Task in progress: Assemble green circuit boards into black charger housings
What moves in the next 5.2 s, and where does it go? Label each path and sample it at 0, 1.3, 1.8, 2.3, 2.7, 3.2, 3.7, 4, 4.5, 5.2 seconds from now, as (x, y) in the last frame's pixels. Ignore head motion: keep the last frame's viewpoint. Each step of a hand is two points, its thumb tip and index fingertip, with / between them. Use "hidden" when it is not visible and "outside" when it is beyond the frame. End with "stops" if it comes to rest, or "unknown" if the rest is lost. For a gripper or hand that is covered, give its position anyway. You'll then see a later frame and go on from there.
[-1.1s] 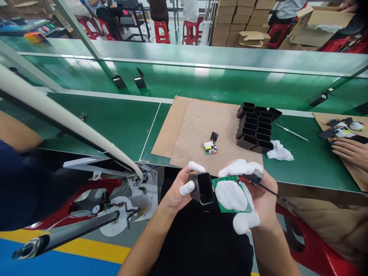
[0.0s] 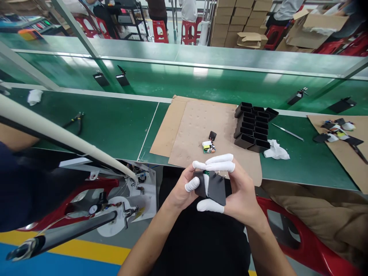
black charger housing: (202, 185) (202, 191) (209, 190) (213, 187) (211, 178) (211, 190) (213, 196) (216, 196) (200, 170) (186, 168)
green circuit board with plug cap: (207, 183) (196, 170) (199, 170) (200, 171) (200, 171) (200, 172) (206, 192) (208, 194) (188, 151) hidden
left hand: (198, 179)/(207, 168) (199, 189)/(193, 166) (204, 214)/(198, 169) (206, 204)/(199, 171) (205, 188)/(198, 165) (205, 207)/(198, 166) (194, 209)/(188, 185) (199, 206)/(204, 187) (199, 184)/(181, 151) (179, 172)/(174, 161)
right hand: (197, 211)/(208, 168) (207, 199)/(210, 165) (207, 206)/(211, 168) (210, 203)/(211, 168) (209, 189)/(209, 161) (208, 199)/(211, 169) (214, 197)/(224, 185) (214, 195)/(224, 184) (224, 180)/(231, 168) (231, 182)/(233, 178)

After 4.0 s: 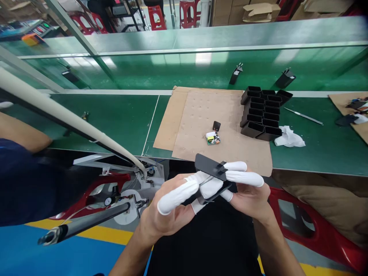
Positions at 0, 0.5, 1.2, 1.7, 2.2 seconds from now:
black charger housing: (213, 191) (192, 154) (181, 159) (199, 166) (202, 151)
green circuit board with plug cap: (210, 186) (188, 143) hidden hidden hidden
left hand: (202, 198)/(204, 179) (201, 176)/(180, 143) (180, 165)/(176, 154) (201, 172)/(195, 165) (198, 153)/(197, 145)
right hand: (217, 186)/(227, 176) (229, 171)/(235, 158) (236, 172)/(238, 169) (208, 165)/(207, 151) (211, 146)/(206, 140)

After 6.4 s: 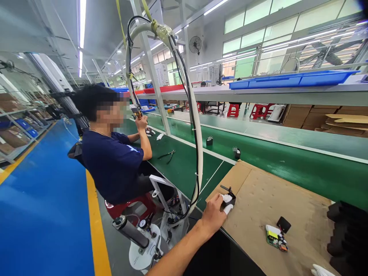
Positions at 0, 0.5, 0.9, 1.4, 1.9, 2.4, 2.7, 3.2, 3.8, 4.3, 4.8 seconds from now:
black charger housing: (228, 202) (228, 200) (230, 201) (237, 196) (237, 190) (237, 192) (235, 192) (236, 194) (239, 194) (241, 194) (242, 194)
left hand: (230, 207)/(231, 202) (231, 206)/(231, 200) (232, 206)/(230, 200) (224, 196)/(229, 191) (235, 198)/(234, 190) (232, 198)/(235, 195) (231, 198)/(233, 194) (234, 201)/(236, 194) (229, 193)/(230, 190) (235, 195)/(234, 192) (235, 197)/(236, 191)

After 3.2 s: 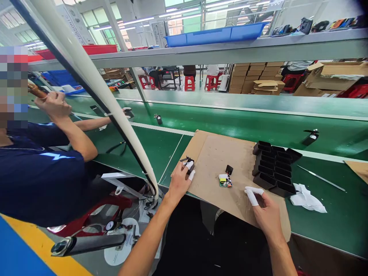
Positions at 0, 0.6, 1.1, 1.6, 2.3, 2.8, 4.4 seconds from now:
black charger housing: (189, 166) (188, 167) (187, 166) (186, 165) (196, 173) (193, 170) (197, 122)
green circuit board with plug cap: (225, 180) (225, 180) (225, 180) (225, 180) (225, 180) (225, 180) (230, 173)
left hand: (192, 171)/(193, 165) (187, 166)/(188, 163) (191, 166)/(190, 163) (192, 167)/(192, 162) (197, 171)/(195, 165) (190, 175)/(194, 166) (218, 111)/(217, 108)
right hand: (248, 193)/(246, 189) (249, 192)/(247, 189) (249, 192)/(247, 189) (250, 191)/(247, 188) (249, 192)/(247, 188) (249, 192)/(247, 189) (233, 170)/(235, 156)

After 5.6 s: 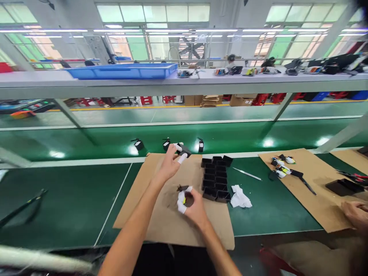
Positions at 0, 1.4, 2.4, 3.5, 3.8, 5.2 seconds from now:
green circuit board with plug cap: (185, 199) outside outside outside (148, 217) hidden
black charger housing: (184, 153) outside outside (145, 272) (153, 214) (155, 206)
left hand: (185, 156)/(185, 153) outside outside outside/(114, 271) (147, 227)/(144, 214) (150, 212)/(151, 210)
right hand: (179, 203)/(181, 197) outside outside (154, 269)/(161, 224) (173, 216)/(177, 206) (176, 213)/(176, 209)

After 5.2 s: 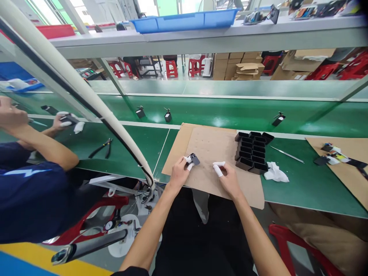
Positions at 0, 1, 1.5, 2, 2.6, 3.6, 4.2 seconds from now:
black charger housing: (191, 161) (194, 161) (187, 161) (197, 162) stops
left hand: (191, 163)/(192, 161) (195, 164)/(193, 163) (180, 161)/(185, 159) (201, 164)/(194, 158) (191, 165)/(189, 161) stops
right hand: (215, 166)/(213, 165) (215, 166)/(213, 165) (216, 167)/(214, 165) (210, 170)/(209, 166) (199, 167)/(196, 161) (199, 167)/(200, 163) (198, 167)/(196, 161)

